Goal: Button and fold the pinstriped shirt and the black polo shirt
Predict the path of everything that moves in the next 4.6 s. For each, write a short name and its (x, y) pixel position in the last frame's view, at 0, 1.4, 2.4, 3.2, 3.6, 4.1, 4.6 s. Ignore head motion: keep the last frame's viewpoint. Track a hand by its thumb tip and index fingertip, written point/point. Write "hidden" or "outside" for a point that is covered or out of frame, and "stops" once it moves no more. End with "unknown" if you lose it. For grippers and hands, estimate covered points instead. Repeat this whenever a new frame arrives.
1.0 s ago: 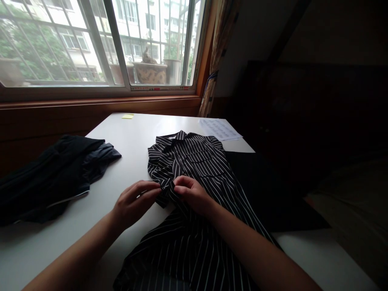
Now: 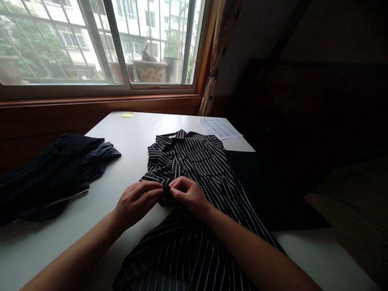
right hand: (170, 191)/(173, 191) (171, 191)/(171, 191) (168, 192)/(168, 188) (167, 194)/(169, 189) (167, 196)/(166, 191) (168, 194)/(165, 192) (169, 198)/(163, 194)

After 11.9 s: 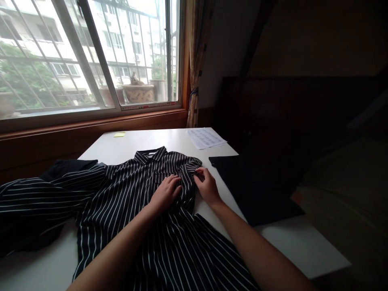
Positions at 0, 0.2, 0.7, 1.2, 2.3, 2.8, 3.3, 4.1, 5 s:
left hand: (181, 187)/(183, 179) (168, 175)/(171, 173) (168, 174)/(167, 171) (174, 178)/(174, 176) (151, 171)/(152, 172) unknown
right hand: (195, 175)/(195, 171) (180, 191)/(176, 183) (188, 189)/(182, 191) (181, 190)/(175, 182) (191, 185)/(184, 181) (203, 180)/(201, 185) (206, 181)/(207, 178) (246, 160)/(245, 160) (206, 172)/(206, 180)

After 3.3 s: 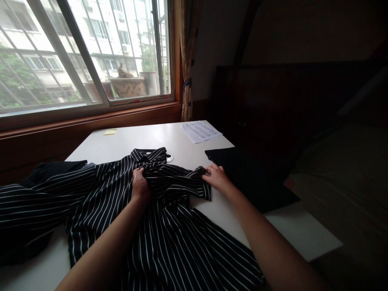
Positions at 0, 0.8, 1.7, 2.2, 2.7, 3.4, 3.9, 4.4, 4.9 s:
left hand: (144, 168)/(144, 168) (171, 177)/(167, 163) (180, 189)/(182, 182) (180, 189)/(180, 188) (176, 182)/(177, 182) (176, 183)/(174, 180) (175, 183)/(172, 181) (177, 185)/(174, 182) (177, 184)/(175, 183)
right hand: (203, 175)/(204, 172) (243, 151)/(242, 152) (203, 167)/(203, 175) (195, 208)/(194, 196) (193, 190)/(191, 191) (193, 177)/(191, 176) (188, 183)/(184, 183) (181, 188)/(177, 189) (183, 187)/(180, 182)

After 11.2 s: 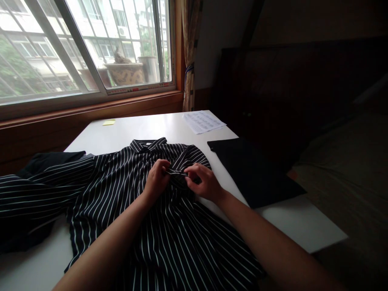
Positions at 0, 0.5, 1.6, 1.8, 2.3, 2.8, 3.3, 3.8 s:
left hand: (167, 173)/(170, 166) (166, 171)/(170, 162) (169, 165)/(169, 160) (168, 165)/(169, 160) (166, 164)/(170, 158) (172, 166)/(177, 167) (177, 176)/(183, 176) (189, 194)/(194, 179)
right hand: (188, 179)/(184, 173) (185, 178)/(179, 172) (178, 201)/(175, 170) (179, 199)/(176, 168) (188, 173)/(184, 171) unknown

